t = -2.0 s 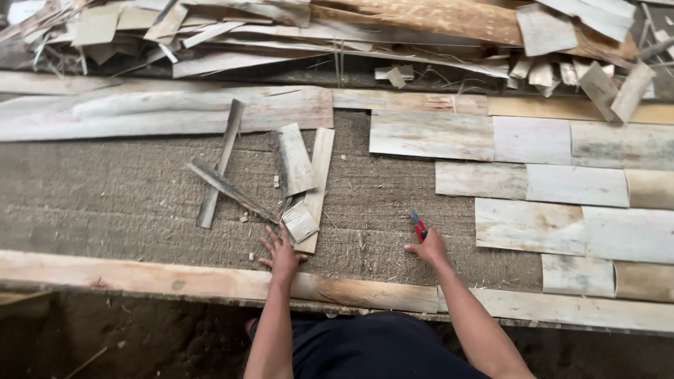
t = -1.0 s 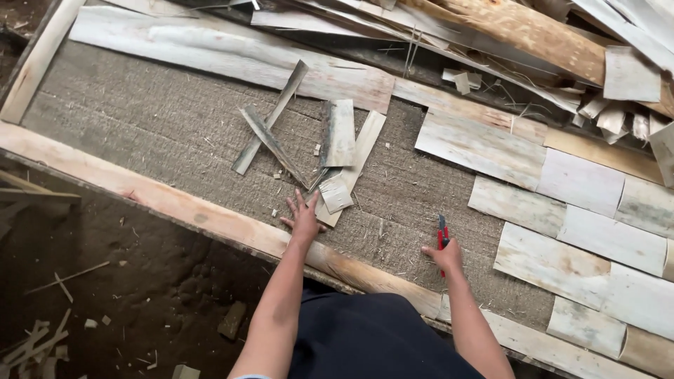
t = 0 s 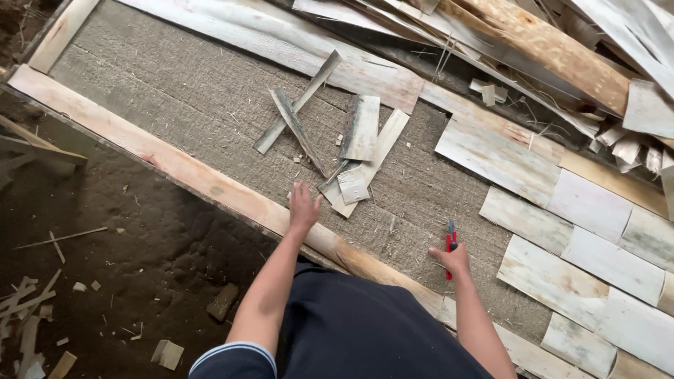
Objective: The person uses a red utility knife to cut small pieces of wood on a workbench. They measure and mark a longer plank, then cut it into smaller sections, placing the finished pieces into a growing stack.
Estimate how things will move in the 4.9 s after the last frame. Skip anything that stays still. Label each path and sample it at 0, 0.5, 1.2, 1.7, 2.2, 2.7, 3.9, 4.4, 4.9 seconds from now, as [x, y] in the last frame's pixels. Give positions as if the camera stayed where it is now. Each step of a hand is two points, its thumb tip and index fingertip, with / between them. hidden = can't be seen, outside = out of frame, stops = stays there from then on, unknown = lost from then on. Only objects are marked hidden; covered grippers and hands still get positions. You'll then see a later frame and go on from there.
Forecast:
red utility knife: [451, 243] [422, 239] [375, 153] [330, 163] [360, 189] [346, 163] [393, 192] [354, 171] [354, 161]
narrow straight pale wood strip: [374, 160] [374, 160] [374, 160] [374, 160] [374, 160] [374, 160] [386, 166] [385, 160] [385, 160]
long thin gray veneer strips: [297, 114] [297, 108] [278, 103] [296, 91] [286, 106] [304, 105] [271, 108] [269, 115] [270, 125]
rectangular stained veneer offcut: [360, 128] [360, 128] [361, 129] [318, 128] [308, 145] [323, 150] [300, 147] [297, 152] [296, 161]
small square pale veneer offcut: [353, 185] [353, 185] [353, 185] [353, 185] [345, 186] [325, 152] [300, 147] [296, 151] [294, 159]
left hand: [323, 197]/[311, 186] [294, 132]/[268, 123] [292, 130]/[284, 122] [312, 116]/[301, 109] [300, 139]/[294, 129] [315, 153]/[310, 140] [288, 146]/[284, 139] [289, 151]/[282, 145] [287, 156]/[279, 149]
right hand: [427, 250]/[450, 249] [413, 236]/[413, 241] [361, 151]/[370, 153] [315, 157]/[323, 161] [343, 199]/[359, 193] [327, 161]/[335, 167] [379, 198]/[395, 194] [338, 175]/[360, 176] [336, 177]/[363, 146]

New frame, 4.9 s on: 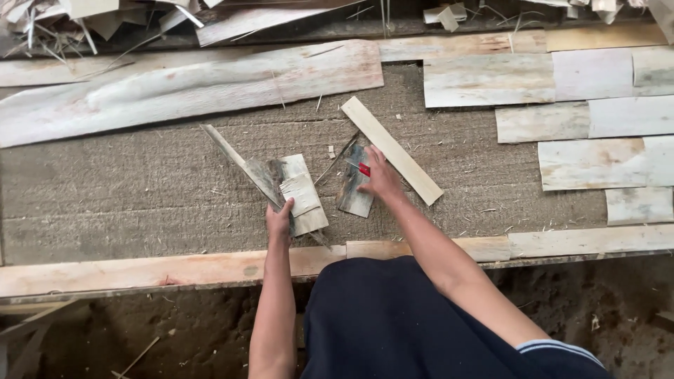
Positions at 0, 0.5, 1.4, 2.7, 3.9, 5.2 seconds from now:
red utility knife: [364, 169] [366, 154] [485, 208] [377, 166] [335, 144] [305, 178]
long thin gray veneer strips: [256, 177] [253, 177] [298, 161] [241, 238] [196, 216] [202, 222]
rectangular stained veneer offcut: [299, 192] [298, 193] [339, 189] [282, 202] [239, 186] [242, 193]
small square pale veneer offcut: [300, 195] [299, 194] [339, 193] hidden hidden hidden
blue-gray stained veneer offcut: [359, 182] [366, 181] [455, 191] [306, 239] [248, 214] [257, 222]
thin dark wood sliver: [336, 159] [336, 159] [336, 159] [336, 159] [313, 146] [286, 177]
left hand: [292, 197]/[280, 193] [291, 198]/[280, 196] [331, 196]/[325, 192] [304, 235]/[295, 239] [260, 220]/[256, 228] [264, 226]/[259, 235]
right hand: [356, 194]/[364, 150] [360, 167]/[366, 153] [472, 195]/[476, 194] [376, 170]/[370, 166] [337, 158]/[337, 151] [301, 194]/[303, 187]

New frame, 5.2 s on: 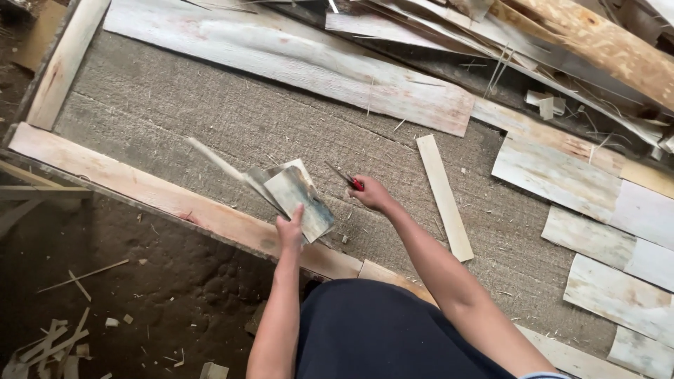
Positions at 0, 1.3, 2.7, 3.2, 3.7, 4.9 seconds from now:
red utility knife: [356, 184] [377, 194] [465, 28] outside outside outside
long thin gray veneer strips: [247, 179] [310, 152] hidden hidden hidden hidden
rectangular stained veneer offcut: [295, 171] [360, 155] hidden hidden hidden hidden
blue-gray stained veneer offcut: [300, 203] [346, 189] outside stops
thin dark wood sliver: [342, 175] [365, 177] hidden hidden hidden hidden
left hand: [301, 209]/[290, 214] [358, 193]/[344, 189] [345, 134]/[333, 117] [343, 135]/[329, 119] stops
right hand: [347, 197]/[350, 191] [364, 198]/[369, 197] [465, 32]/[458, 33] outside outside outside

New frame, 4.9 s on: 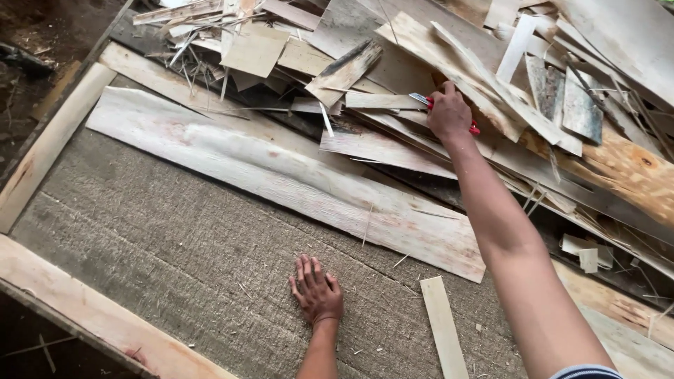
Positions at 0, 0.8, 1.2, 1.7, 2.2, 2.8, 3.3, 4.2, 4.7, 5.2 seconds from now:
red utility knife: [437, 107] [368, 213] [472, 191] [482, 228] [491, 262] [505, 376] outside outside outside outside
long wide pale veneer sheet: [286, 181] [286, 181] [286, 181] [286, 181] [280, 179] [279, 228] [252, 261] [289, 292] [314, 311] [314, 311]
narrow straight pale wood strip: [444, 332] [444, 332] [444, 332] [444, 332] [444, 332] [444, 332] [447, 339] outside [405, 327] [389, 316]
left hand: [329, 277]/[313, 257] [326, 278]/[313, 260] [328, 278]/[315, 261] [328, 278]/[316, 261] [326, 277]/[314, 261] [310, 271]/[304, 264] [265, 302]/[257, 298] [332, 326]/[317, 312] [356, 350]/[345, 346] [383, 375]/[397, 348]
right hand: [433, 106]/[433, 105] [359, 215]/[366, 220] [450, 179]/[454, 179] [466, 189]/[464, 191] [459, 263]/[486, 265] [482, 352]/[496, 355] outside outside outside outside

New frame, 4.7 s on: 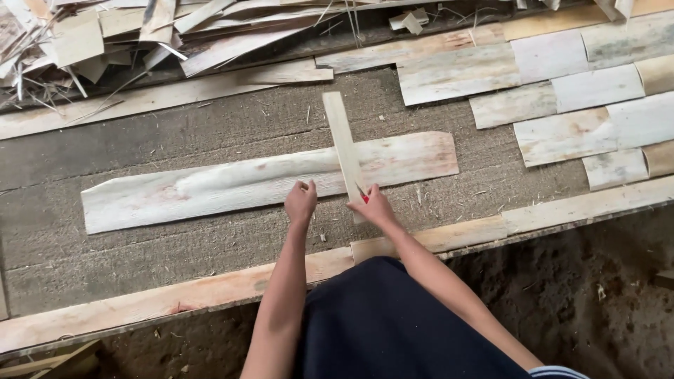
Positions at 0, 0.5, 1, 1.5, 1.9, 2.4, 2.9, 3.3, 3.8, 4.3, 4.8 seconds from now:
red utility knife: [365, 198] [360, 204] [374, 206] [405, 206] [431, 198] [458, 187] [454, 175] [455, 173] [452, 176] [454, 175] [458, 177]
long wide pale veneer sheet: [274, 182] [274, 182] [270, 181] [283, 181] [321, 187] [344, 187] [346, 185] [349, 178] stops
narrow straight pale wood strip: [345, 156] [338, 166] [346, 169] [381, 155] [391, 149] [410, 145] [403, 138] [404, 138] [402, 139] [404, 140] [410, 144]
left hand: [315, 182]/[311, 190] [340, 180]/[337, 159] [329, 199]/[325, 147] [334, 202]/[335, 148] [370, 208]/[372, 154] [394, 204]/[396, 154] [392, 201]/[393, 152] [394, 198]/[395, 152] [395, 196]/[396, 149] stops
right hand: [343, 209]/[364, 199] [346, 205]/[352, 204] [361, 205]/[363, 205] [394, 203]/[396, 202] [418, 197]/[420, 198] [444, 189]/[447, 190] [442, 179]/[445, 180] stops

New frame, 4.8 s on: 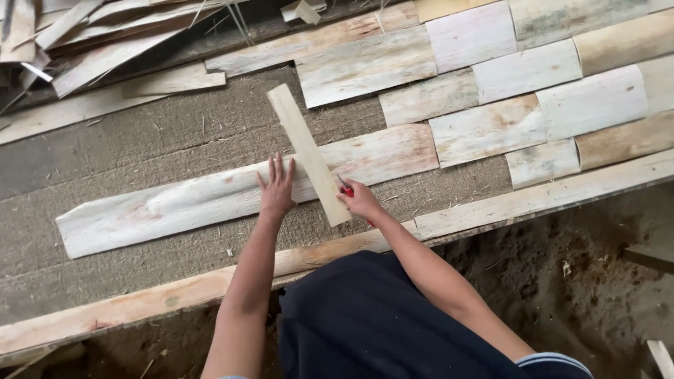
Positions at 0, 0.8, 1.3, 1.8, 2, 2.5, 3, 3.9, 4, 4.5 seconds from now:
red utility knife: [349, 193] [343, 203] [345, 201] [329, 198] [332, 203] [323, 208] [342, 203] [361, 214] [356, 219] [297, 218]
long wide pale veneer sheet: [251, 191] [243, 191] [243, 191] [243, 191] [243, 191] [243, 191] [243, 191] [239, 191] [232, 194] [110, 240]
narrow straight pale wood strip: [309, 155] [312, 165] [314, 163] [301, 161] [299, 146] [294, 163] [309, 161] [342, 156] [334, 161] [256, 166]
left hand: [293, 208]/[292, 158] [310, 182]/[305, 158] [322, 193]/[311, 160] [314, 166]/[302, 162] [297, 172]/[295, 162] [290, 166]/[288, 163] [310, 178]/[298, 153] [304, 207]/[305, 153] [297, 209]/[299, 157] [180, 247]/[164, 199]
right hand: [333, 195]/[338, 194] [330, 205]/[332, 202] [332, 202]/[333, 201] [316, 205]/[323, 203] [314, 203]/[318, 206] [304, 208]/[306, 204] [324, 201]/[327, 196] [347, 208]/[354, 203] [340, 213]/[348, 207] [279, 215]/[286, 208]

